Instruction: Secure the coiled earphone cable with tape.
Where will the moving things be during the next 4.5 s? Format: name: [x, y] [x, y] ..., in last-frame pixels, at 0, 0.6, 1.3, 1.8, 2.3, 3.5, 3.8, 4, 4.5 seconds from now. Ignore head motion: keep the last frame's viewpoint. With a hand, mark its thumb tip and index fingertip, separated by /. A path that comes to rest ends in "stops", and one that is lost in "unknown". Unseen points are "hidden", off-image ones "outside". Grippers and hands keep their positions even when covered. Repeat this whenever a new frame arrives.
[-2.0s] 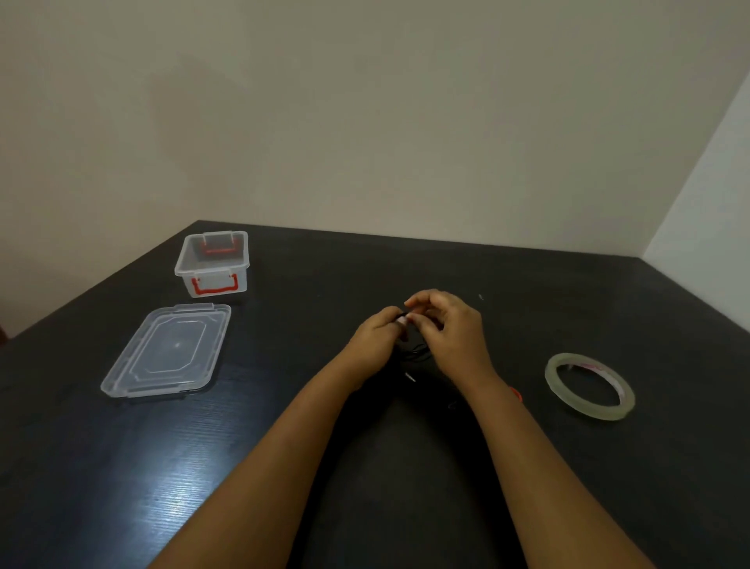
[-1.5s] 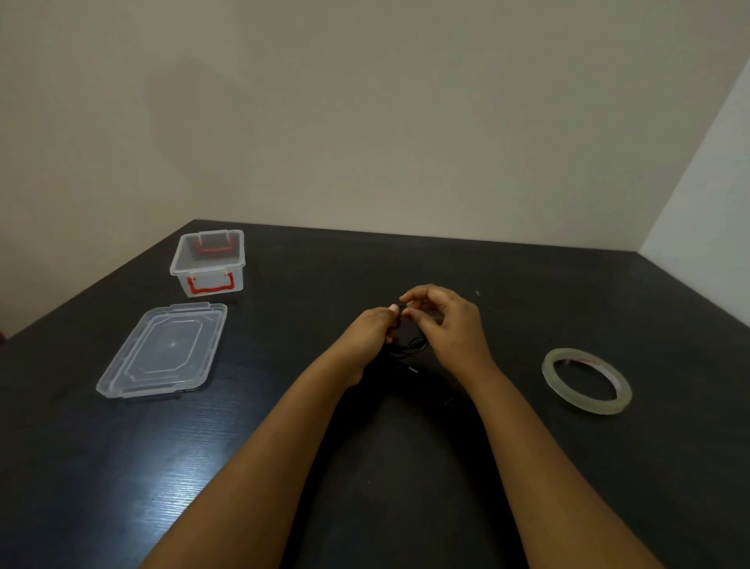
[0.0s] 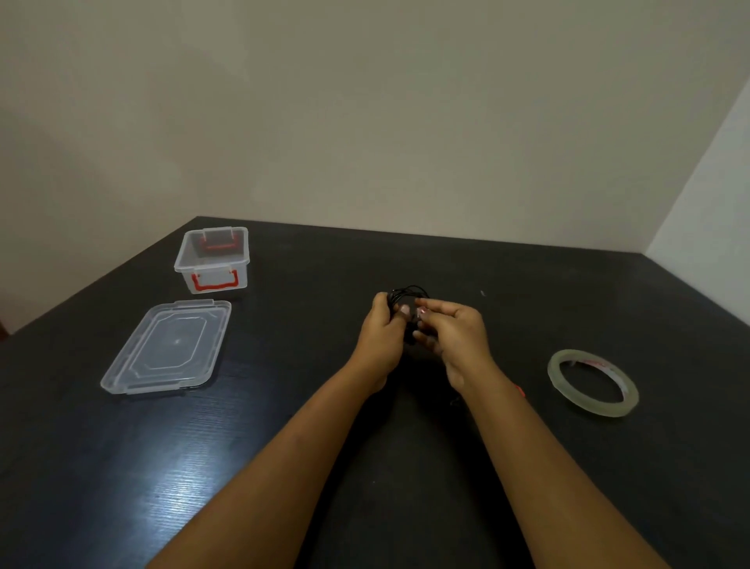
coiled black earphone cable: [408, 312] [414, 319] [417, 328] [411, 337] stops
left hand: [406, 305]/[410, 307] [415, 322]/[422, 313] [415, 334]/[428, 320] [413, 299]/[428, 321] [408, 306]/[425, 319] [405, 305]/[421, 316] [410, 305]/[430, 320] [408, 300]/[427, 316] [407, 296]/[423, 317]
right hand: [422, 311]/[415, 298] [429, 307]/[427, 297] [432, 306]/[417, 299] [423, 310]/[411, 305] [422, 306]/[420, 299] [414, 320]/[402, 305] [414, 320]/[409, 310] [417, 313]/[411, 307] [416, 315]/[405, 313]

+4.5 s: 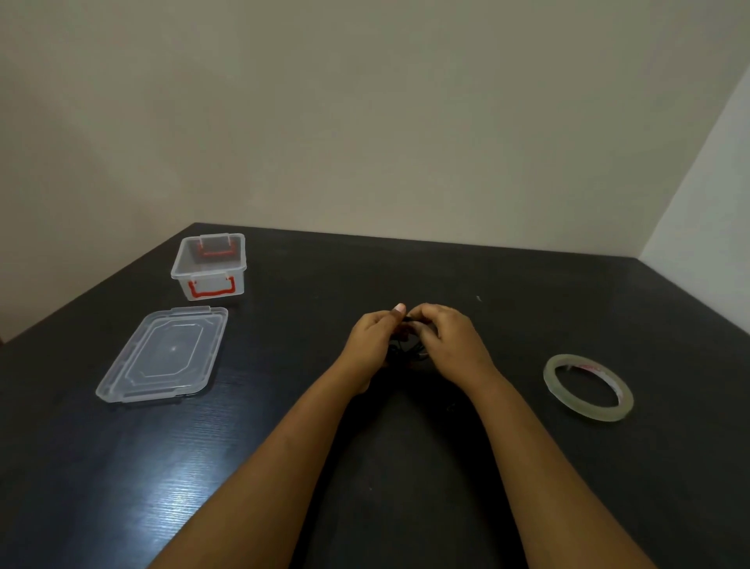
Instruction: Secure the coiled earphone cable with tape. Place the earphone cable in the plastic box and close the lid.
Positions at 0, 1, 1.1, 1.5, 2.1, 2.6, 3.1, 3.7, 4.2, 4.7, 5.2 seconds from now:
coiled black earphone cable: [405, 340] [405, 339] [405, 339] [407, 338] [406, 337] [395, 321] [408, 342] stops
clear plastic box with red latches: [211, 266] [211, 266] [211, 266] [211, 266] [211, 266] [211, 266] [211, 266] [211, 266] [203, 263] [255, 262] [324, 327]
left hand: [403, 302]/[419, 323] [399, 299]/[418, 321] [400, 300]/[418, 322] [399, 299]/[418, 320] [399, 298]/[417, 320] [375, 293]/[393, 309] [393, 329]/[388, 310] [213, 273]/[206, 251] [179, 269]/[179, 259] [219, 264]/[227, 254] [275, 313]/[280, 301]
right hand: [412, 321]/[401, 319] [411, 320]/[405, 324] [412, 321]/[403, 326] [411, 319]/[405, 317] [410, 315]/[406, 324] [406, 316]/[404, 317] [425, 333]/[427, 330] [350, 310]/[345, 304] [219, 288]/[216, 252] [247, 282]/[262, 270] [298, 362]/[291, 342]

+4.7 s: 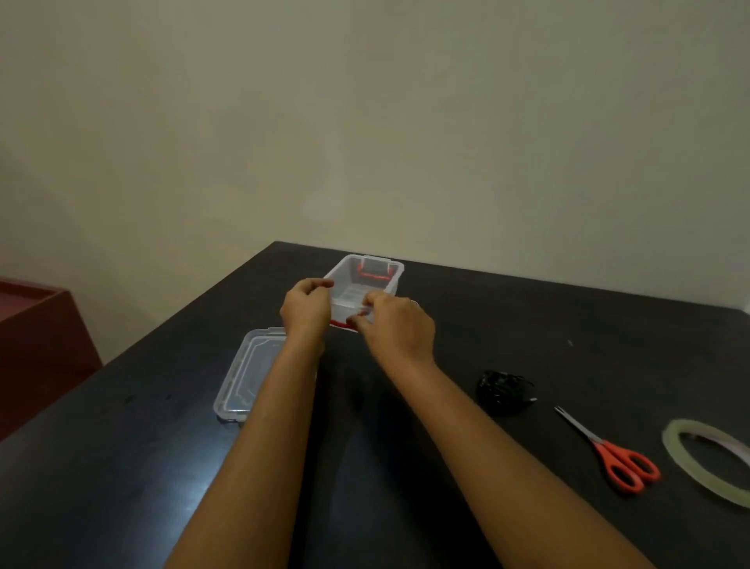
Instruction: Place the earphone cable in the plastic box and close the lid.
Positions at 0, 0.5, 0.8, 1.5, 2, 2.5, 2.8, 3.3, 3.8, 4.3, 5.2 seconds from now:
coiled black earphone cable: [505, 391] [505, 391] [505, 391] [534, 338] [447, 371] [464, 392] stops
clear plastic box with red latches: [362, 292] [438, 368] [435, 374] [438, 370] [446, 375] [450, 379] [450, 379] [450, 379] [450, 379] [448, 382] [455, 376]
clear plastic lid: [260, 373] [260, 373] [260, 373] [260, 373] [260, 373] [260, 373] [278, 371] [377, 344] [446, 347] [446, 355] [453, 352]
left hand: [322, 290]/[329, 281] [378, 344]/[384, 333] [379, 340]/[376, 325] [383, 320]/[386, 318] [395, 342]/[398, 318] [323, 356]/[267, 324] [317, 381]/[256, 339] [363, 344]/[376, 328] [403, 318]/[398, 323] [391, 330]/[389, 336] [410, 342]/[394, 330]
right hand: [352, 311]/[364, 299] [412, 402]/[402, 378] [506, 385]/[498, 373] [553, 319]/[544, 301] [448, 359]/[445, 345] [374, 338]/[363, 330] [310, 375]/[305, 365] [410, 323]/[418, 292] [494, 327]/[497, 318] [489, 343]/[486, 344] [497, 345]/[497, 354]

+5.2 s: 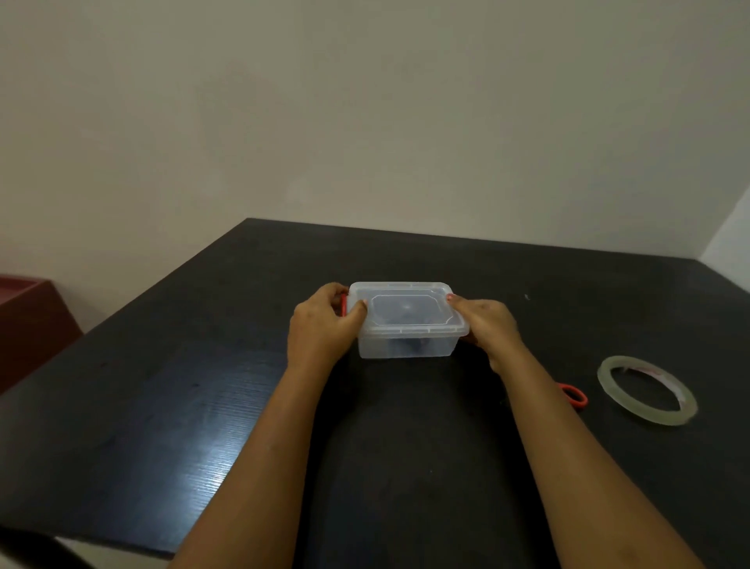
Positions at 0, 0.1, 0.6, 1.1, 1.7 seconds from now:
coiled black earphone cable: [410, 339] [410, 339] [410, 339] [410, 339] [396, 331]
clear plastic box with red latches: [408, 328] [411, 327] [410, 326] [408, 326] [391, 316]
clear plastic lid: [407, 307] [411, 307] [410, 304] [407, 305] [390, 288]
left hand: [364, 299]/[350, 290] [366, 304]/[352, 284] [358, 296]/[360, 296] [366, 297]/[354, 289] [349, 300]/[320, 274]
right hand: [447, 299]/[450, 308] [455, 297]/[469, 286] [457, 293]/[468, 267] [454, 294]/[470, 275] [436, 309]/[440, 299]

